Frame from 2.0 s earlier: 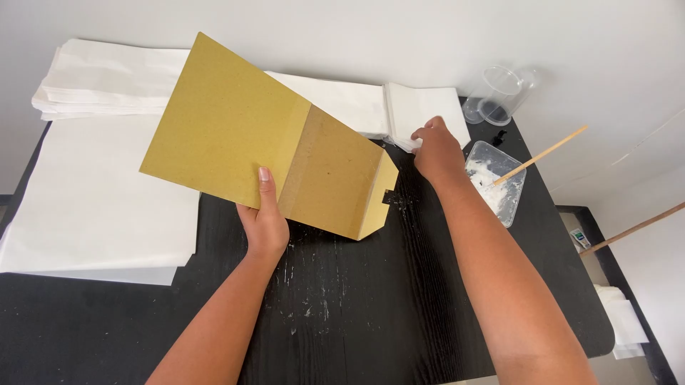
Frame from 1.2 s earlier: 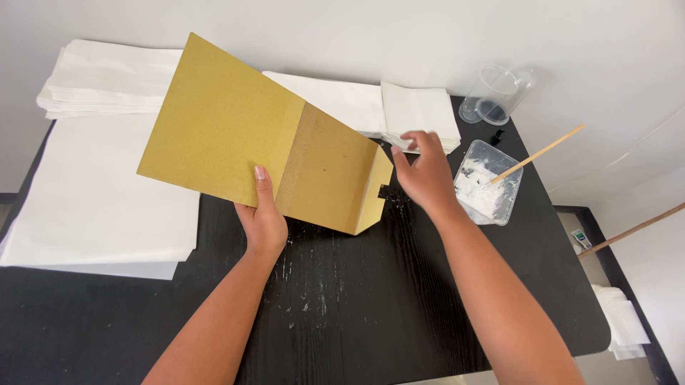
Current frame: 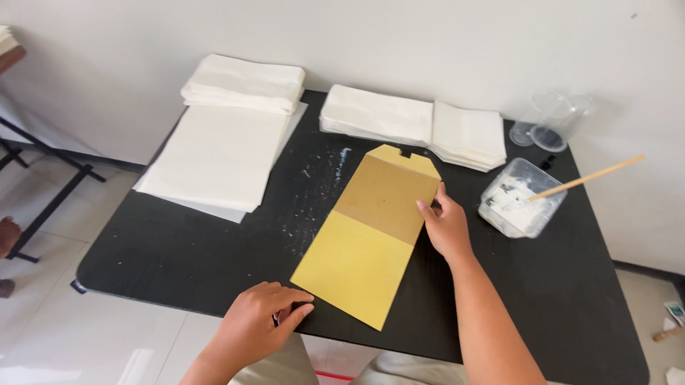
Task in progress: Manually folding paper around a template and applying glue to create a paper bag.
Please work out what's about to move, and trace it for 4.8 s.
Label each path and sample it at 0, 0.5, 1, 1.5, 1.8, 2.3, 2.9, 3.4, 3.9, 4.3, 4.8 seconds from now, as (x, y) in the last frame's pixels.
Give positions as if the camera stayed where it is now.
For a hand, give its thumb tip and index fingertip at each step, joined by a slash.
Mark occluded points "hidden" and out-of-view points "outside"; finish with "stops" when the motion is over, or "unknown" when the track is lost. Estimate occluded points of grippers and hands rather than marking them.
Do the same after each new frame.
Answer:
white paper sheet: (216, 153) (216, 153) (214, 154) (228, 154) (219, 151) (213, 150) (207, 145) (206, 139) (205, 132) (188, 133) (204, 173)
left hand: (308, 310)/(310, 301) (235, 219)/(234, 198) (238, 195)/(239, 180) (214, 167)/(212, 135) (212, 161)/(220, 156) (226, 180)/(229, 160) (233, 190)/(240, 166) (184, 156)/(195, 142) (180, 145)/(186, 146) (146, 135)/(161, 142) (135, 180)/(166, 177)
right hand: (419, 201)/(433, 182) (415, 208)/(423, 188) (415, 212)/(429, 190) (410, 207)/(428, 183) (354, 212)/(354, 196) (263, 131)/(259, 119) (260, 105)/(254, 100) (263, 107)/(264, 109) (265, 103)/(263, 104) (234, 89)/(224, 88) (285, 167)/(271, 166)

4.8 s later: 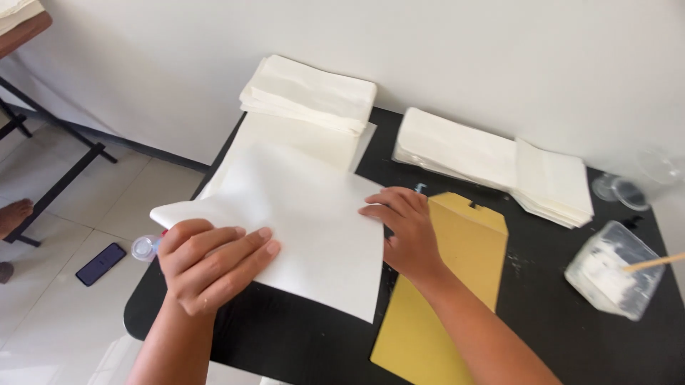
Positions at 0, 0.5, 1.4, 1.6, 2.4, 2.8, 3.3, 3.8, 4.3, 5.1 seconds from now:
yellow and brown cardboard template: (449, 291) (449, 291) (449, 291) (449, 291) (449, 291) (438, 326) (385, 245) (365, 244) (436, 289) (438, 297)
white paper sheet: (294, 225) (640, 365) (492, 239) (493, 235) (480, 243) (471, 246) (471, 238) (474, 247) stops
left hand: (252, 263)/(277, 250) (402, 266)/(409, 277) (400, 191)/(398, 194) (389, 191)/(402, 207) (401, 194)/(405, 204) (392, 184)/(397, 186) (329, 149)/(329, 146) (313, 130)/(309, 129) (429, 184)/(431, 181) (430, 203)/(428, 205)
right hand: (376, 217)/(362, 216) outside/(678, 327) (491, 266)/(500, 234) (491, 262)/(498, 234) (485, 270)/(488, 237) (479, 273)/(481, 240) (478, 264)/(485, 234) (478, 263)/(486, 232) (499, 250)/(511, 232) (498, 252)/(506, 231)

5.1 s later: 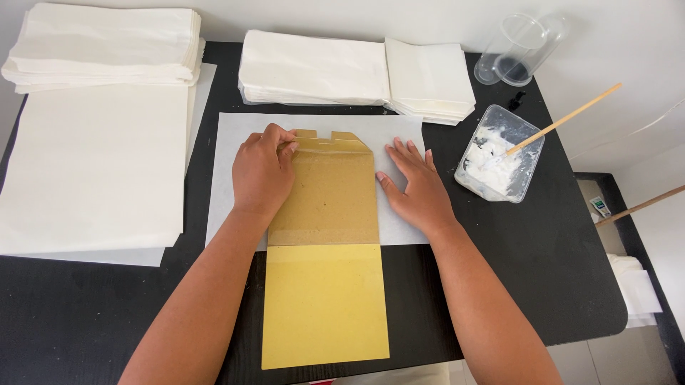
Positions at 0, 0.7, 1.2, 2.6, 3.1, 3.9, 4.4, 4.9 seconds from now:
yellow and brown cardboard template: (324, 244) (333, 245) (336, 251) stops
left hand: (291, 143)/(291, 145) (299, 148)/(296, 154) (300, 154)/(297, 159) (301, 156)/(299, 160) (301, 155)/(299, 159) (304, 161)/(302, 159) (357, 218)/(347, 173) (359, 220)/(347, 166)
right hand: (379, 174)/(386, 148) (389, 171)/(388, 148) (386, 177)/(386, 152) (387, 176)/(402, 145) unknown

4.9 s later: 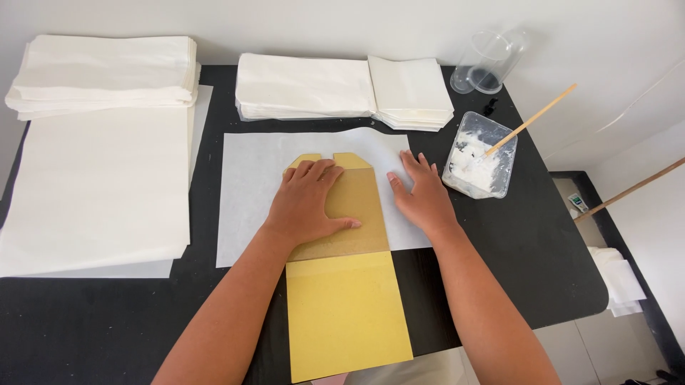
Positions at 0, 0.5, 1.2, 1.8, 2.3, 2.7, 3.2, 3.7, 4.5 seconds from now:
yellow and brown cardboard template: (339, 257) (337, 256) (359, 259) stops
white paper sheet: (326, 194) (322, 191) (297, 193) (306, 194) (314, 192) (318, 196) (342, 202) stops
left hand: (357, 222)/(342, 172) (355, 222)/(337, 169) (326, 161)/(322, 146) (340, 193)/(326, 166) (328, 191)/(332, 166) (380, 220)/(377, 184) (408, 203)/(404, 168) (400, 248)/(407, 215) (406, 243)/(422, 211)
right hand: (389, 173)/(401, 153) (407, 181)/(423, 149) (340, 194)/(338, 151) (362, 234)/(354, 203) (374, 277)/(379, 241) (377, 280)/(382, 245) (405, 287)/(411, 254) (409, 277)/(411, 245) (405, 282)/(413, 247)

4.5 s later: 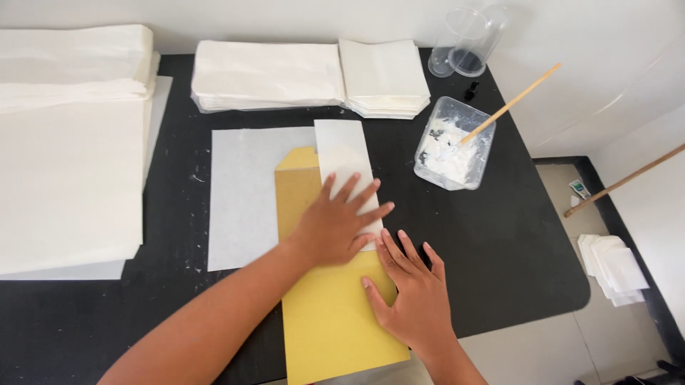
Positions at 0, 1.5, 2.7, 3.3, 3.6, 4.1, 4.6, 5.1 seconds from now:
left hand: (374, 237)/(390, 204) (383, 199)/(377, 151) (348, 272)/(365, 243) (338, 282)/(351, 251) (340, 280)/(352, 248) (339, 282)/(350, 248) (255, 197)/(208, 162) (259, 207)/(233, 168)
right hand: (367, 280)/(376, 243) (368, 276)/(376, 241) (371, 275)/(376, 242) (338, 191)/(341, 160) (325, 161)/(330, 131) (327, 150)/(333, 122) stops

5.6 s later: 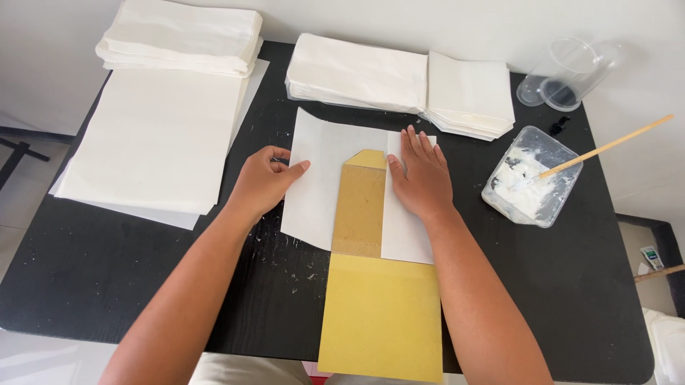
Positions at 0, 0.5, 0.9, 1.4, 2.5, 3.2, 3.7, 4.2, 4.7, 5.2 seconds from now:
white paper sheet: (362, 188) (377, 190) (385, 193) (383, 191) (384, 190) (383, 187) (380, 188) stops
left hand: (304, 166)/(289, 158) (334, 154)/(336, 166) (376, 172)/(370, 188) (378, 181)/(376, 198) (386, 223)/(394, 197) (393, 242)/(383, 193) (382, 240)/(376, 201) (401, 248)/(389, 198) (386, 238)/(380, 196) (390, 245)/(383, 208)
right hand: (391, 158)/(402, 136) (390, 156)/(402, 134) (392, 156)/(400, 135) (392, 157)/(399, 135) (388, 156)/(406, 130) (350, 183)/(340, 158) (339, 152)/(342, 124) (315, 179)/(340, 167) (324, 136)/(343, 129) (309, 179)/(335, 166)

